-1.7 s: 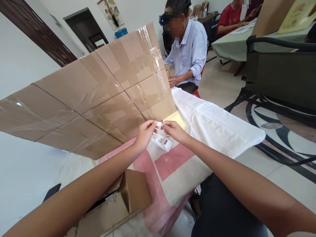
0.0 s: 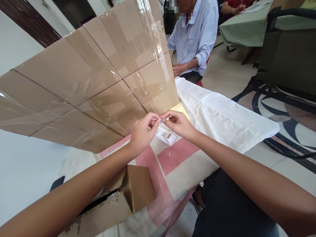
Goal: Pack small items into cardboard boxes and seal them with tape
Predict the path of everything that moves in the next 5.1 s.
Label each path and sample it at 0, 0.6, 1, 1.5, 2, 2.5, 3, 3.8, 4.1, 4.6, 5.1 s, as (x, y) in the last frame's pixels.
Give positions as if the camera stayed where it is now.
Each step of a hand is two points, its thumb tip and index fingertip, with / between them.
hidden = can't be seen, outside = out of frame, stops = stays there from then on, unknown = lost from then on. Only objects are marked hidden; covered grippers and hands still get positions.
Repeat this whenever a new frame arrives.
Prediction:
strip of clear tape: (160, 120) (161, 123) (164, 124) (161, 122) (161, 124) (158, 119) (157, 123) (156, 125) (159, 124) (164, 124) (168, 118)
left hand: (159, 121)/(159, 120) (158, 125)/(158, 126) (159, 126)/(159, 129) (156, 124)/(157, 125) (161, 120)/(161, 127) (163, 123)/(159, 128) (154, 128)/(151, 121) (155, 127)/(158, 128) (154, 129)/(155, 133) (157, 135)/(155, 140) (165, 118)/(162, 125)
right hand: (163, 120)/(162, 121) (163, 124)/(163, 125) (167, 125)/(165, 125) (165, 120)/(165, 120) (161, 122)/(162, 122) (157, 127)/(157, 115) (162, 125)/(162, 118) (159, 128)/(158, 120) (162, 128)/(160, 122) (167, 123)/(165, 120) (170, 118)/(172, 116)

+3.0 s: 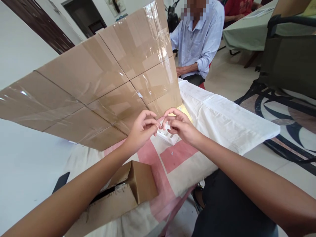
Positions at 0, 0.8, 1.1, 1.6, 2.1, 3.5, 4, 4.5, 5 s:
strip of clear tape: (161, 122) (160, 123) (163, 122) (167, 123) (171, 118) (179, 112) (183, 109) (186, 108) (187, 108)
left hand: (159, 126)/(155, 120) (159, 126)/(162, 127) (159, 127)/(159, 131) (161, 133)/(159, 138) (168, 118)/(165, 124) (175, 116)/(175, 118) (184, 110)/(180, 109) unknown
right hand: (166, 123)/(166, 117) (163, 126)/(162, 119) (166, 127)/(164, 121) (171, 122)/(169, 119) (173, 118)/(175, 116) (186, 113)/(185, 110) (187, 110)/(186, 107) (191, 108)/(192, 105) (191, 109)/(192, 106)

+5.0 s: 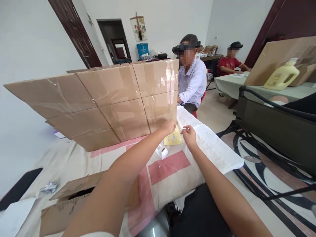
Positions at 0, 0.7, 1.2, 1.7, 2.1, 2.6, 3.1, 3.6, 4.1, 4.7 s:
strip of clear tape: (180, 130) (179, 129) (174, 131) (147, 161) hidden hidden hidden hidden hidden hidden
cardboard box with black print: (84, 201) (84, 201) (84, 201) (90, 199) (93, 198) (109, 193) (113, 187) (110, 188) (97, 193) (97, 198)
left hand: (177, 129)/(175, 127) (177, 127)/(174, 125) (166, 132)/(166, 133) unknown
right hand: (183, 131)/(183, 129) (183, 131)/(184, 129) (176, 130)/(176, 130) (147, 164)/(146, 164) (139, 182)/(137, 189) (131, 187)/(135, 182) (129, 191)/(132, 177) (131, 187)/(133, 171) (118, 196)/(121, 166) (116, 210)/(110, 190)

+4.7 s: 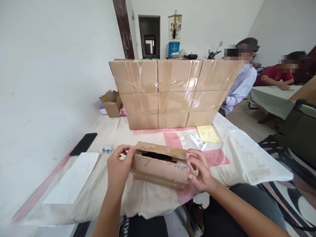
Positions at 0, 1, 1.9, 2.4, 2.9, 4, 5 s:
strip of clear tape: hidden (181, 162) (179, 159) (180, 160) (178, 159) (172, 160) (175, 158)
cardboard box with black print: (160, 164) (167, 166) (149, 166) (148, 170) (148, 169) (150, 170) (153, 168)
left hand: (134, 147)/(134, 151) (141, 144)/(137, 138) (124, 162)/(131, 157) (126, 164)/(127, 162) (120, 168)/(128, 165) (128, 178)/(128, 172) (128, 175)/(128, 170)
right hand: (189, 175)/(185, 159) (187, 171)/(187, 165) (186, 166)/(185, 162) (187, 168)/(187, 164) (186, 166)/(182, 164) (177, 161)/(174, 163) (175, 156)/(176, 157)

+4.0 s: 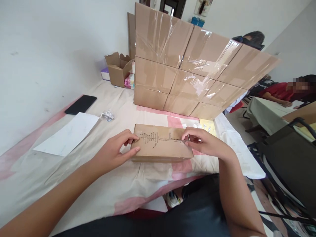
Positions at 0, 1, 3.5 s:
cardboard box with black print: (161, 143) (163, 143) (229, 112)
left hand: (136, 146)/(137, 141) (137, 143)/(136, 139) (111, 110)/(109, 114)
right hand: (187, 141)/(183, 143) (188, 136)/(187, 138) (181, 107)/(181, 96)

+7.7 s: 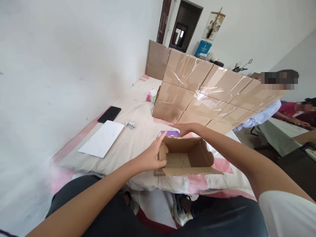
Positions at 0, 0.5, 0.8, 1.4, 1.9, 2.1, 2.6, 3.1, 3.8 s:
cardboard box with notched flaps: (187, 157) (182, 162) (181, 160) (177, 159) (178, 162) (178, 162) (176, 162) (180, 169) (178, 162)
purple tissue pack: (170, 134) (167, 136) (189, 111) (171, 158) (172, 162) (172, 161) (169, 162) (171, 165) hidden
left hand: (167, 163)/(167, 132) (162, 155)/(163, 133) (161, 157)/(160, 135) (158, 158)/(157, 134) (159, 158)/(160, 138) (160, 158)/(161, 140) (159, 157)/(159, 140) (161, 153)/(161, 148) (162, 157)/(167, 155)
right hand: (178, 137)/(169, 125) (171, 141)/(161, 126) (191, 114)/(193, 92) (178, 165)/(163, 147) (176, 170)/(179, 163) (176, 167)/(177, 167) (174, 165)/(176, 167) (212, 167)/(198, 163) (200, 165)/(202, 152)

